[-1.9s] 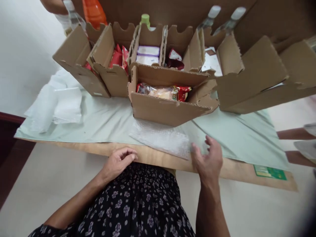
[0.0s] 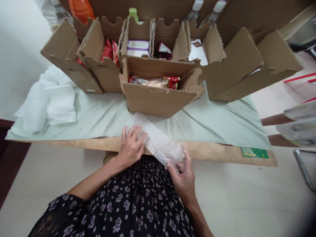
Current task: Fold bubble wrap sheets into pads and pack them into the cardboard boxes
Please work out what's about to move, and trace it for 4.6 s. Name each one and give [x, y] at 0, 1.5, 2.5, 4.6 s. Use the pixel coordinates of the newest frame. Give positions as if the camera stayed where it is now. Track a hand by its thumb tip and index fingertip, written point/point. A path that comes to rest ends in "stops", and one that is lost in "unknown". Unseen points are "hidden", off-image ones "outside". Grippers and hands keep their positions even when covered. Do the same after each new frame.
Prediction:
small bubble wrap sheet: [157, 141] [140, 133] [144, 140] [243, 130]
cardboard box with red cracker bag: [159, 89] [159, 89] [159, 89] [156, 112]
left hand: [141, 144]/[147, 136] [134, 150]/[134, 139] [139, 142]/[142, 137] [133, 129]/[130, 124]
right hand: [167, 160]/[180, 147] [146, 149]/[140, 148] [151, 140]/[151, 134] [173, 125]/[173, 119]

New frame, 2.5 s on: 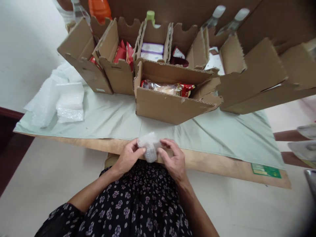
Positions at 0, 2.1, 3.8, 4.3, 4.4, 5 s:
small bubble wrap sheet: [150, 145] [259, 147] stops
cardboard box with red cracker bag: [174, 95] [170, 119] [284, 125] [303, 132] [301, 134] [292, 130]
left hand: [146, 148]/[149, 143] [141, 134]/[138, 128] [204, 161]/[214, 129] [229, 123]/[228, 101] [232, 126]/[229, 103] [243, 161]/[233, 129]
right hand: [159, 147]/[158, 141] [185, 135]/[185, 128] outside/[308, 137] [244, 171]/[282, 172] [257, 170]/[293, 172] [248, 159]/[254, 158]

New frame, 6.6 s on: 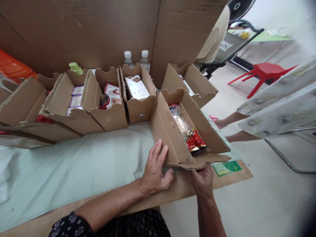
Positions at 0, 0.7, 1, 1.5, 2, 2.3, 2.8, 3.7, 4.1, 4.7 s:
cardboard box with red cracker bag: [185, 132] [173, 108] [168, 98] [167, 96] [165, 94] stops
cardboard box with white and brown carton: [139, 94] [139, 94] [139, 94] [139, 94] [139, 94] [139, 94] [139, 94] [139, 94] [139, 94] [132, 97]
left hand: [170, 170]/[167, 146] [166, 149]/[160, 123] [164, 131]/[156, 110] [163, 130]/[157, 111] [164, 109]/[170, 93] [157, 106]/[164, 99] [134, 104]/[139, 102] [124, 112]/[127, 94] [104, 111]/[108, 104] [96, 113]/[100, 108]
right hand: [183, 160]/[190, 159] [175, 132]/[180, 127] [171, 117]/[175, 118] [175, 116]/[177, 117] [194, 109]/[194, 97] [192, 108]/[191, 100] [194, 107]/[198, 103] [199, 114]/[200, 115] [148, 130]/[150, 119] [139, 127]/[142, 118]

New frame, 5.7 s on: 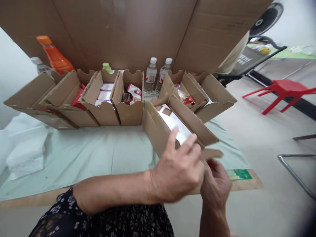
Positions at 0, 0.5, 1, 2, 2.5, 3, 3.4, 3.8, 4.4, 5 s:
cardboard box with white and brown carton: [179, 132] [185, 146] [115, 137] [122, 130] stops
long bubble wrap sheet: [28, 149] [28, 149] [28, 149] [20, 142] outside outside [125, 166] [125, 163] [127, 163] [128, 165]
left hand: [201, 166]/[197, 162] [151, 131]/[149, 120] [96, 160]/[86, 146] [38, 149]/[33, 141] outside outside [80, 162]/[79, 152] [102, 174]/[103, 168] [111, 172]/[108, 165] [125, 165]/[126, 166]
right hand: [196, 156]/[196, 152] [203, 175]/[199, 165] unknown

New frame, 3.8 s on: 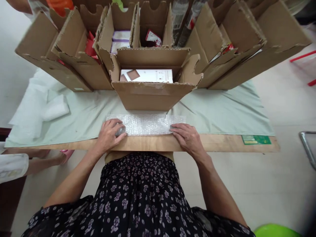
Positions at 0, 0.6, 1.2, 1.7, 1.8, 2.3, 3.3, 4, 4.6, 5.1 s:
long bubble wrap sheet: [146, 124] [147, 125] [149, 125] [156, 143] [156, 143] [151, 132] [149, 133] [151, 140] [149, 136] [149, 139]
left hand: [125, 132]/[126, 128] [134, 131]/[130, 125] [147, 125]/[146, 127] [126, 135]/[127, 132] [120, 136]/[120, 138] [114, 116]/[115, 105] [129, 153]/[129, 135] [112, 146]/[112, 145] [113, 136]/[107, 126] [110, 137]/[104, 139]
right hand: [173, 132]/[169, 130] [176, 128]/[174, 131] [168, 132]/[169, 124] [191, 130]/[192, 133] [192, 134]/[195, 136] [191, 121]/[196, 114] [183, 153]/[187, 135] [195, 146]/[193, 148] [184, 135]/[191, 130] [182, 139]/[186, 140]

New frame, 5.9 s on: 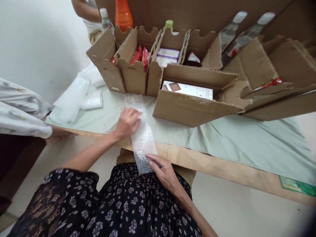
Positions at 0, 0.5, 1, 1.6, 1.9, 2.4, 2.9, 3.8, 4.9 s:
long bubble wrap sheet: [141, 135] [133, 119] [134, 119] [136, 121] [141, 127] [142, 127] [143, 129] [160, 152] [221, 97]
left hand: [139, 119]/[142, 115] [133, 136]/[128, 122] [130, 137]/[133, 136] [133, 144]/[133, 138] [134, 145]/[137, 143] [137, 142]/[137, 135] [135, 132]/[135, 128] [155, 155]/[160, 148] [153, 143]/[157, 142]
right hand: [149, 161]/[143, 156] [147, 124]/[140, 121] [143, 131]/[146, 119] [145, 141]/[138, 139] [147, 143]/[142, 140] [147, 142]/[143, 140] [147, 140]/[144, 134] [165, 154]/[167, 152] [220, 96]/[223, 102]

